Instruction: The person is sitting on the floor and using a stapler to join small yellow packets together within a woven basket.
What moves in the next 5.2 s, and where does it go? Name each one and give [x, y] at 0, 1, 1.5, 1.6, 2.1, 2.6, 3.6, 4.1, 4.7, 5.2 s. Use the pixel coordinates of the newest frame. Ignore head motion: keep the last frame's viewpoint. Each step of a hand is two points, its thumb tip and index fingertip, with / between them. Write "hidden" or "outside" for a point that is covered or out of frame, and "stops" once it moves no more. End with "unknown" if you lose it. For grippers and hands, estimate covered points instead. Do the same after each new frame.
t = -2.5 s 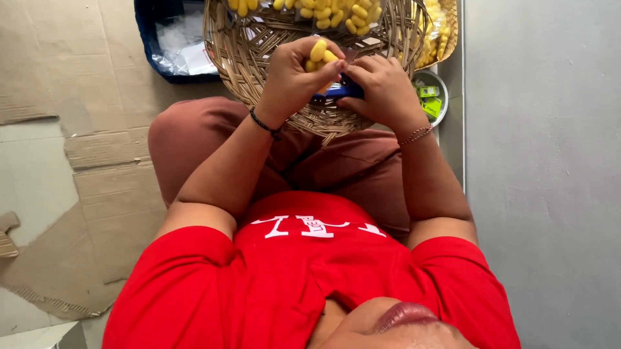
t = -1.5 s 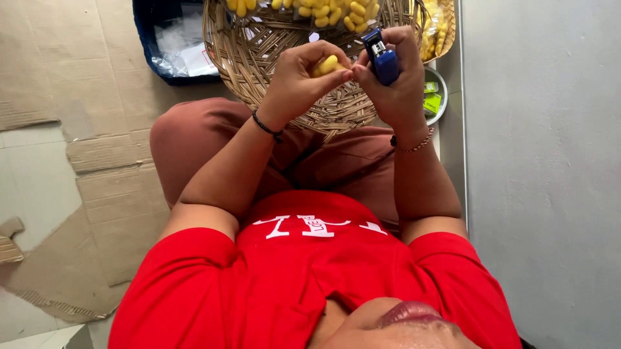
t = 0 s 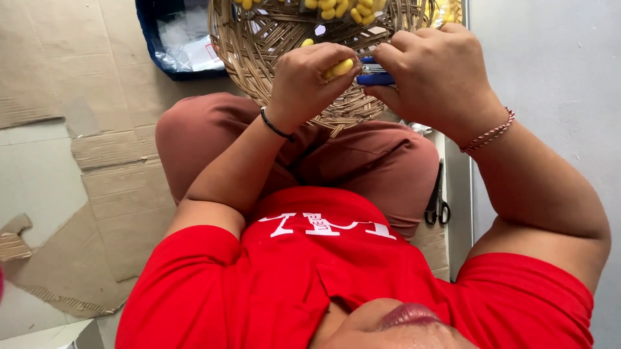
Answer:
blue stapler: [376, 73] [363, 79] [358, 79] [358, 79] [369, 60] [375, 64] [382, 49] [392, 46] [382, 73] [380, 73]
left hand: [359, 65]/[353, 63] [374, 97]/[364, 56] [372, 93]/[362, 56] [373, 95]/[362, 57] [365, 72]/[361, 43] [356, 55]/[361, 50] [355, 55]/[361, 53] [363, 65]/[365, 61] stops
right hand: [371, 83]/[396, 70] [358, 85]/[387, 72] [358, 82]/[382, 73] [355, 83]/[382, 73] [380, 50]/[395, 61] [376, 59]/[399, 61] [353, 56]/[374, 39] [367, 62]/[384, 43] [370, 95]/[401, 63] [370, 90]/[399, 67]

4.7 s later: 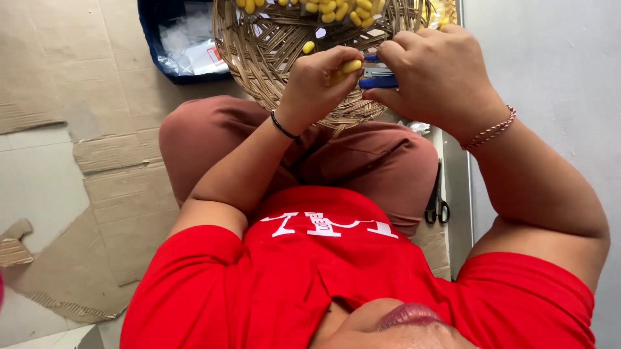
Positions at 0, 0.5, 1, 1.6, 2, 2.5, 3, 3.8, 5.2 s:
blue stapler: [379, 75] [377, 74] [373, 77] [374, 71] [379, 68] [381, 74] [375, 76] [377, 77] [364, 81]
left hand: [361, 69]/[359, 64] [360, 71]/[359, 63] [376, 99]/[367, 58] [361, 76]/[361, 46] [361, 60]/[362, 53] [361, 64]/[361, 58] [356, 63]/[355, 63] [358, 74]/[368, 44] [372, 98]/[361, 66]
right hand: [367, 97]/[397, 65] [368, 91]/[395, 69] [364, 78]/[394, 73] [368, 75]/[397, 67] [364, 83]/[404, 62] [365, 92]/[403, 65] [360, 96]/[395, 64] [365, 94]/[395, 65] [346, 77]/[374, 68]

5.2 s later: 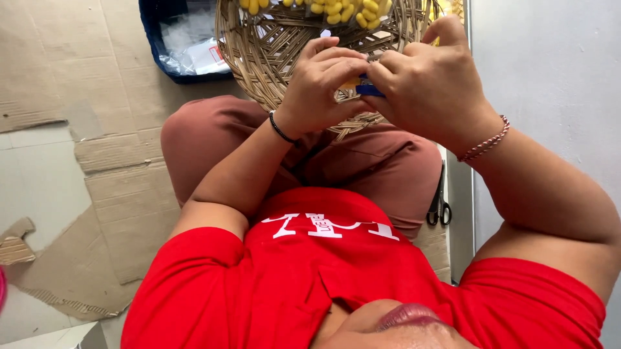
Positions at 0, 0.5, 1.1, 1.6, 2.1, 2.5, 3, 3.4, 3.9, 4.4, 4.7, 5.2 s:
blue stapler: [370, 86] [380, 76] [351, 89] stops
clear packet of yellow snacks: [351, 83] [338, 59] [340, 35] [362, 74] [359, 70] [359, 83] [354, 82] [429, 57] [436, 27] hidden hidden hidden
left hand: [378, 104]/[367, 71] [335, 69]/[328, 60] [333, 49]/[329, 28] [358, 75]/[358, 68] [368, 79]/[362, 59] [364, 81]/[363, 70] [371, 93]/[365, 58] [362, 83]/[352, 27] [303, 6]/outside [308, 30]/[297, 12] [323, 58]/[318, 39] [323, 66]/[318, 49]
right hand: [351, 82]/[381, 74] [360, 102]/[392, 66] [337, 93]/[347, 54] [358, 90]/[369, 76] [359, 86]/[368, 82] [354, 89]/[365, 86] [352, 95]/[363, 88] [428, 66]/[438, 57] [451, 11]/[465, 8] [447, 41]/[456, 27] [440, 17]/[440, 1] outside

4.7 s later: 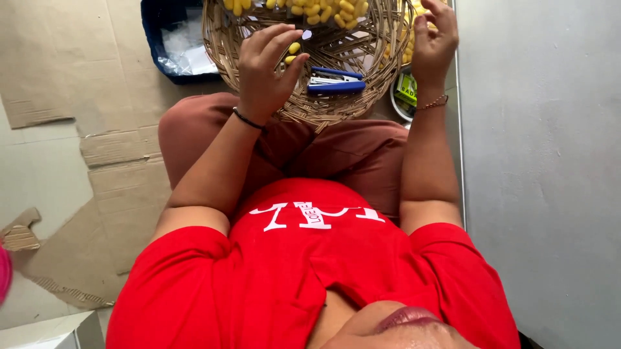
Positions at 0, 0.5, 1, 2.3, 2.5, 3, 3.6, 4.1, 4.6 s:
clear packet of yellow snacks: hidden hidden [357, 7] [328, 54] [324, 53] [316, 52] [322, 64] stops
left hand: [306, 52]/[300, 35] [306, 60]/[301, 44] [312, 64]/[308, 50] [340, 63]/[340, 49] [338, 60]/[337, 50] [335, 53]/[332, 45] [334, 54]/[331, 52] [328, 46]/[333, 53] [337, 59]/[328, 49]
right hand: [421, 17]/[421, 2] outside outside [356, 54]/[345, 50] [350, 61]/[336, 47] [331, 65]/[351, 47] [341, 59]/[346, 65] [343, 57]/[346, 64] [347, 56]/[349, 63]

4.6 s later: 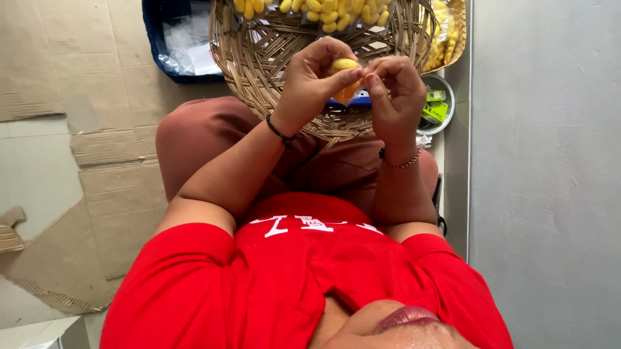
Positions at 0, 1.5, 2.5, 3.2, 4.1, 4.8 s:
left hand: [361, 74]/[351, 62] [368, 84]/[364, 73] stops

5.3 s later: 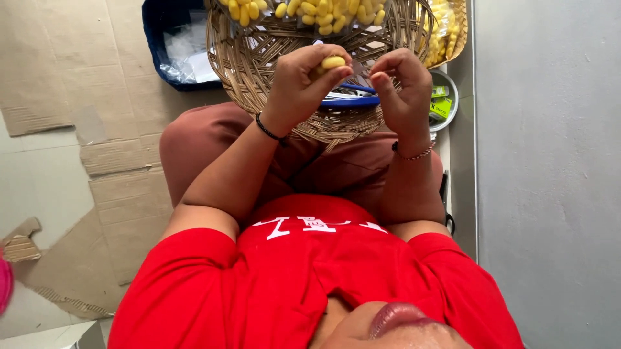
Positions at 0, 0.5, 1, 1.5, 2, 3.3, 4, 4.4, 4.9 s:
blue stapler: [349, 97] [341, 95] [389, 59] [396, 63] [379, 85] hidden hidden hidden [374, 76]
clear packet of yellow snacks: [333, 65] [322, 56] [334, 65] [331, 63] [342, 72] [342, 86] [341, 89] [344, 94] [346, 67]
left hand: [352, 69]/[350, 64] [341, 58]/[339, 56] [350, 70]/[347, 63] [349, 69]/[346, 64] [359, 77]/[356, 69] [370, 100]/[357, 75] [368, 99]/[362, 73] [368, 102]/[355, 88] [359, 70]/[361, 61]
right hand: [377, 71]/[374, 74] [339, 113]/[344, 82] [356, 68]/[384, 45] [369, 83]/[392, 46] [367, 106]/[385, 70] [377, 70]/[375, 81] [378, 74]/[375, 90] [379, 80]/[375, 91] [386, 66]/[397, 75]

